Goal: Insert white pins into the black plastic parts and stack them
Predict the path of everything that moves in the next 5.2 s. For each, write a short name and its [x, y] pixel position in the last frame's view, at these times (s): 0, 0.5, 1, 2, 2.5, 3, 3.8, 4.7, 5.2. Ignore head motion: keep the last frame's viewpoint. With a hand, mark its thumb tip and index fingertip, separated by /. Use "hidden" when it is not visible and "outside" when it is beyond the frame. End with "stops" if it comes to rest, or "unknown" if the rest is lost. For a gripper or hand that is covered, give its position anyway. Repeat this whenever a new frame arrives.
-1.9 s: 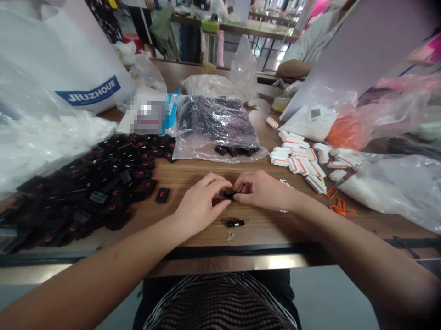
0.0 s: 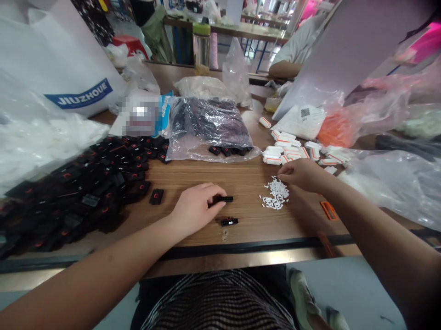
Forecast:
black plastic part: [224, 199] [224, 200] [222, 200] [225, 200] [224, 200] [223, 200] [223, 200] [225, 209] [227, 208]
black plastic part: [215, 149] [215, 149] [215, 149] [215, 149] [215, 149] [215, 149] [215, 149] [216, 150] [223, 193]
left hand: [222, 203]/[224, 200] [223, 203]/[224, 201] [223, 204]/[223, 202] [222, 204]/[222, 202] [222, 204]/[222, 201] [222, 205]/[222, 201] [222, 205]/[223, 201] [219, 215]/[224, 209] [220, 197]/[222, 189]
right hand: [280, 176]/[280, 181] [271, 176]/[271, 179] [230, 198]/[230, 202] [265, 177]/[263, 180] [279, 175]/[279, 179] [234, 199]/[234, 202] [233, 202]/[230, 205] [223, 153]/[224, 150] [221, 187]/[225, 194]

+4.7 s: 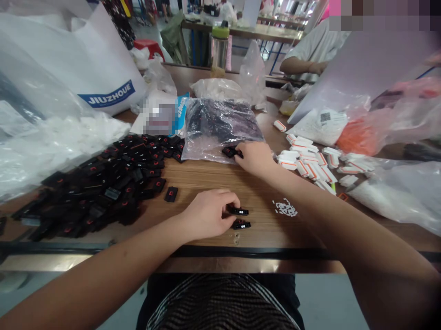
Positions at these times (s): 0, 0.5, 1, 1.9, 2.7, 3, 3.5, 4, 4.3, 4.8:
black plastic part: [230, 152] [237, 195] [237, 198] stops
left hand: [232, 218]/[237, 212] [233, 199]/[236, 192] [235, 202]/[235, 199] stops
right hand: [237, 155]/[238, 152] [235, 189]/[238, 197] [297, 180]/[297, 186] [244, 197]/[246, 200] [243, 198]/[240, 202] [244, 202]/[240, 206] [292, 181]/[290, 185] [302, 184]/[300, 186] [300, 187]/[297, 190] [273, 186]/[273, 188]

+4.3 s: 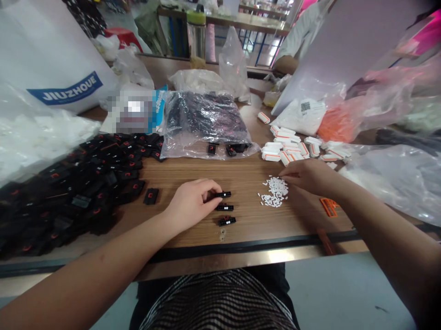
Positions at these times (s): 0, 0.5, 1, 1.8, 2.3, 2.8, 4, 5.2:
black plastic part: [231, 150] [231, 150] [231, 150] [231, 150] [227, 161] [214, 175] [213, 183] [218, 185]
left hand: [218, 199]/[219, 197] [219, 199]/[219, 196] [218, 199]/[219, 198] [218, 200]/[220, 197] [210, 194]/[216, 189] [210, 178]/[215, 171] [212, 184]/[218, 181] [213, 190]/[215, 186]
right hand: [284, 178]/[281, 181] [255, 179]/[256, 181] [226, 194]/[226, 197] [227, 148]/[236, 148] [224, 162]/[224, 161] [218, 182]/[212, 181] [276, 163]/[276, 169] [231, 184]/[232, 186]

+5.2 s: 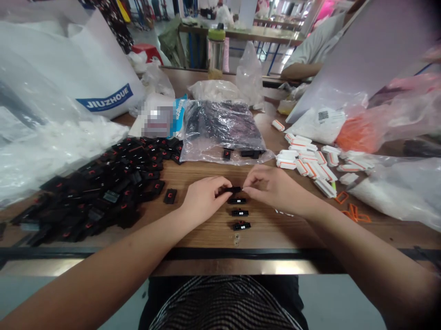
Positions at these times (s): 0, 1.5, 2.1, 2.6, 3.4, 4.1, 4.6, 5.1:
black plastic part: [246, 153] [246, 153] [246, 153] [246, 153] [246, 153] [246, 153] [238, 169] [226, 174]
left hand: [228, 194]/[230, 191] [229, 194]/[230, 191] [229, 194]/[229, 191] [229, 194]/[231, 191] [230, 194]/[230, 191] [228, 196]/[231, 192] [225, 190]/[230, 188] [223, 181]/[227, 173]
right hand: [247, 189]/[248, 191] [301, 185]/[300, 188] [305, 187]/[303, 189] [239, 188]/[240, 190] [235, 188]/[236, 192] [253, 158]/[248, 155] [243, 169]/[239, 169] [227, 175]/[233, 181]

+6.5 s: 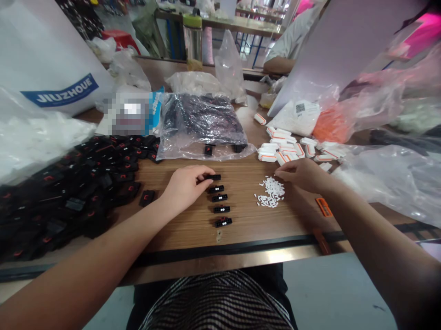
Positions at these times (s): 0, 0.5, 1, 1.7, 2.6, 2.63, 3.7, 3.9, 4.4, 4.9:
right hand: [278, 173]/[278, 178] [279, 173]/[283, 179] [280, 175]/[280, 177] [280, 175]/[280, 180] [234, 172]/[235, 175] [227, 174]/[229, 177] [221, 180]/[216, 182] [253, 171]/[251, 174] [269, 175]/[271, 179] [270, 173]/[270, 177]

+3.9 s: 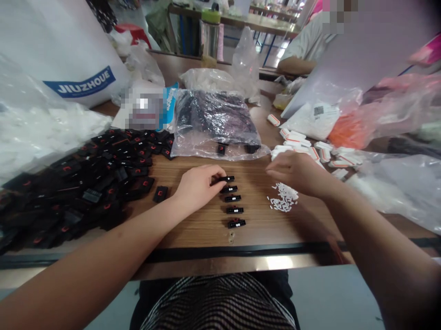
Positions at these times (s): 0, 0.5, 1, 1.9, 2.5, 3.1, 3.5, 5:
black plastic part: [221, 148] [221, 148] [221, 148] [221, 148] [221, 148] [222, 147] [221, 150] [224, 173]
left hand: [222, 183]/[223, 180] [222, 183]/[223, 180] [222, 183]/[223, 180] [222, 184]/[224, 180] [222, 183]/[224, 180] [222, 185]/[224, 182] [213, 173]/[218, 167] [219, 179]/[222, 176]
right hand: [267, 173]/[265, 176] [282, 178]/[283, 182] [283, 177]/[283, 181] [229, 178]/[230, 180] [234, 182]/[229, 186] [216, 147]/[223, 148] [225, 158]/[223, 156] [287, 177]/[285, 179]

